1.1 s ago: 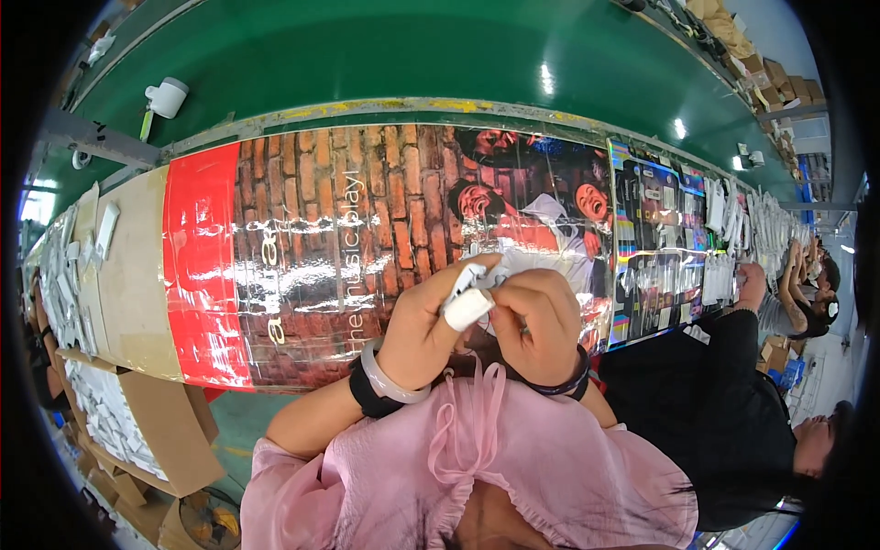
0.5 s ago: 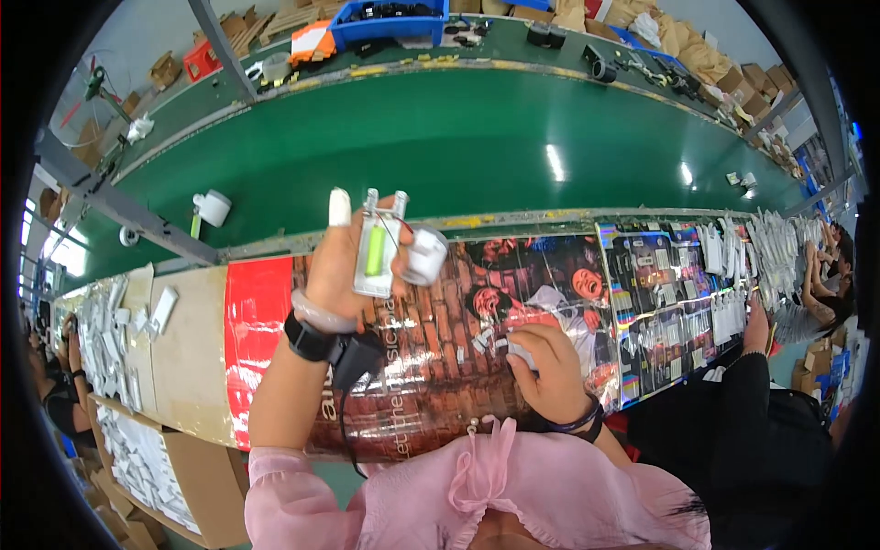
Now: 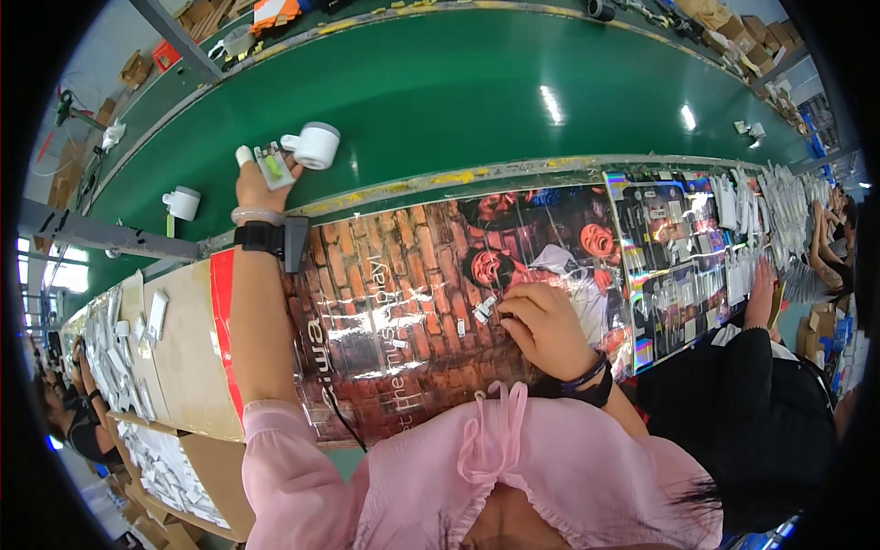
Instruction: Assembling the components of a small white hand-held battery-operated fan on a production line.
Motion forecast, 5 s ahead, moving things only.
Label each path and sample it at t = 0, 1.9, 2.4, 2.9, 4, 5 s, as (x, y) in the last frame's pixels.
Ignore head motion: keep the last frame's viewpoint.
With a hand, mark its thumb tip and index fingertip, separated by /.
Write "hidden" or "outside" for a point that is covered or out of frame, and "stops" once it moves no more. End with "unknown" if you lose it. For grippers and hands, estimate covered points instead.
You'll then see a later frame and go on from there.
white hand-held fan with green battery: (293, 155) (208, 196) stops
left hand: (247, 149)/(276, 146) (373, 297)/(389, 273) (375, 297)/(392, 274) (357, 313)/(373, 296) (357, 301)/(377, 284) (357, 300)/(378, 284)

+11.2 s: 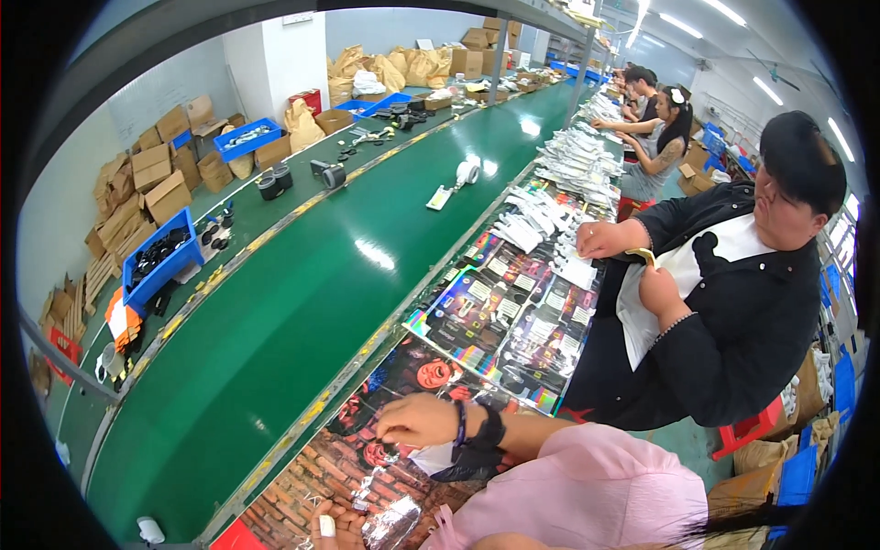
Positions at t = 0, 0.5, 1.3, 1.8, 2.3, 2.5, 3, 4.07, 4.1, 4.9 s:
white hand-held fan with green battery: (455, 184) (455, 184) (425, 175) (427, 211) (394, 407) (387, 437) (393, 473) (402, 511) (403, 510) (421, 492)
left hand: (327, 526)/(327, 505) (321, 522)/(328, 504) (315, 532)/(321, 510) (311, 524)/(317, 508) (359, 514)/(372, 492) (388, 481)/(406, 458) (377, 456)/(408, 438) (404, 490)/(404, 474) (407, 489)/(406, 472) (442, 497)/(415, 472)
right hand: (389, 438)/(388, 435) (423, 240)/(428, 235) (431, 218)/(435, 212) (417, 244)/(419, 235) (426, 352)/(424, 343) (438, 387)/(434, 380) (455, 478)/(444, 474) (435, 466)/(424, 463) (434, 466)/(423, 462) (439, 483)/(431, 481)

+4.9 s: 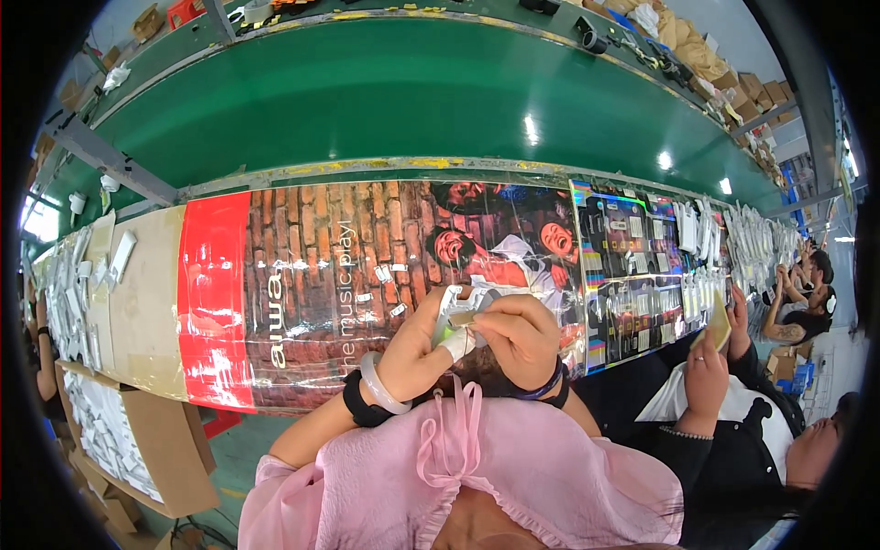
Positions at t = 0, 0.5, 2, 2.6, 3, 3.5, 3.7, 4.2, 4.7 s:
white hand-held fan with green battery: (465, 316) (465, 322) (456, 325) (426, 309) (417, 309) (423, 309) (418, 315) (442, 307) (437, 302)
left hand: (468, 340)/(469, 295) (470, 346)/(475, 302) (452, 336)/(457, 293) (416, 316)/(423, 291) (414, 302)/(427, 279) (438, 280)/(455, 258) (438, 273)/(458, 252) (446, 319)/(449, 276) (446, 312)/(448, 269)
right hand: (478, 326)/(482, 316) (476, 327)/(481, 319) (466, 342)/(460, 329) (455, 315)/(459, 305) (442, 317)/(443, 296) (443, 312)/(448, 300) (439, 318)/(439, 301) (452, 321)/(449, 303) (451, 313)/(446, 297)

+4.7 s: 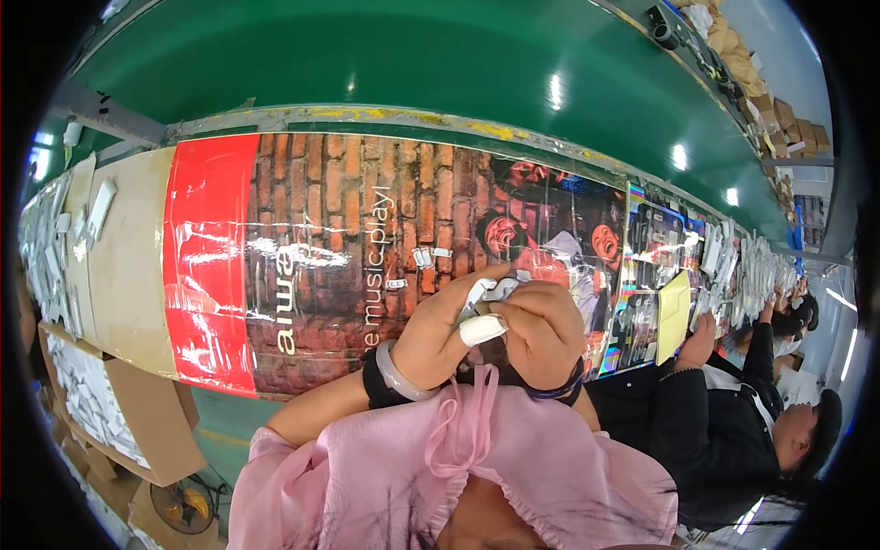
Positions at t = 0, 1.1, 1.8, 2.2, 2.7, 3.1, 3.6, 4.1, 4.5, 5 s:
white hand-held fan with green battery: (484, 305) (515, 285) (489, 282) (475, 297) (466, 290) (467, 290) (465, 291) (471, 284) stops
left hand: (494, 319)/(499, 265) (510, 296)/(511, 253) (504, 300)/(498, 244) (500, 326)/(484, 247) (497, 339)/(477, 250) (496, 332)/(475, 248) (497, 330)/(474, 246) (497, 322)/(477, 240) (490, 302)/(481, 245) (479, 291)/(483, 256)
right hand: (497, 318)/(499, 306) (525, 283)/(523, 276) (507, 299)/(506, 284) (485, 316)/(488, 288) (486, 313)/(486, 284) (486, 316)/(482, 288) (483, 316)/(483, 285) (488, 304)/(485, 280) (485, 300)/(486, 280) (485, 293)/(488, 276)

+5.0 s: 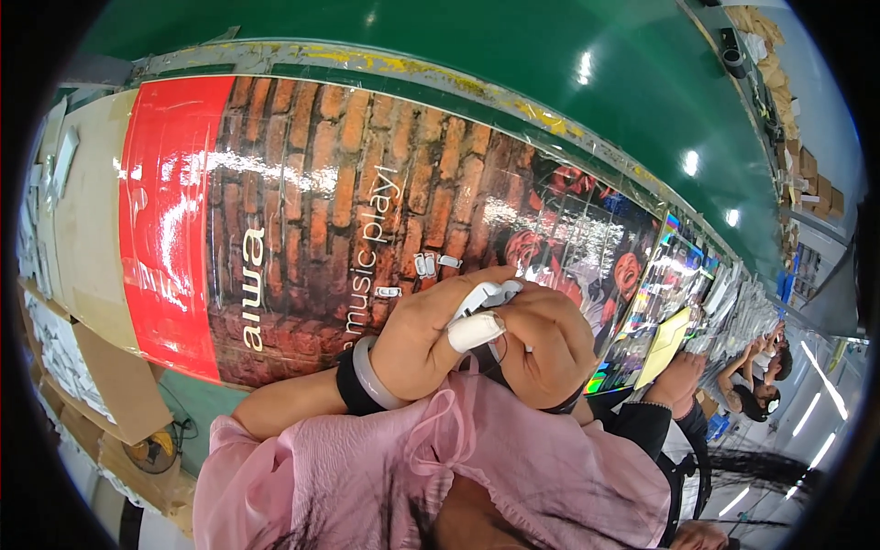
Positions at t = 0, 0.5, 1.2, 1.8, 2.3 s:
white hand-held fan with green battery: (483, 304) (486, 314) (457, 310) (464, 311) (544, 241)
left hand: (489, 324)/(500, 278) (497, 344)/(500, 275) (448, 318)/(458, 270) (445, 321)/(469, 300) (465, 300)/(472, 230)
right hand: (491, 317)/(502, 308) (500, 335)/(520, 314) (474, 336)/(526, 277) (478, 335)/(526, 284) (554, 267)/(611, 200)

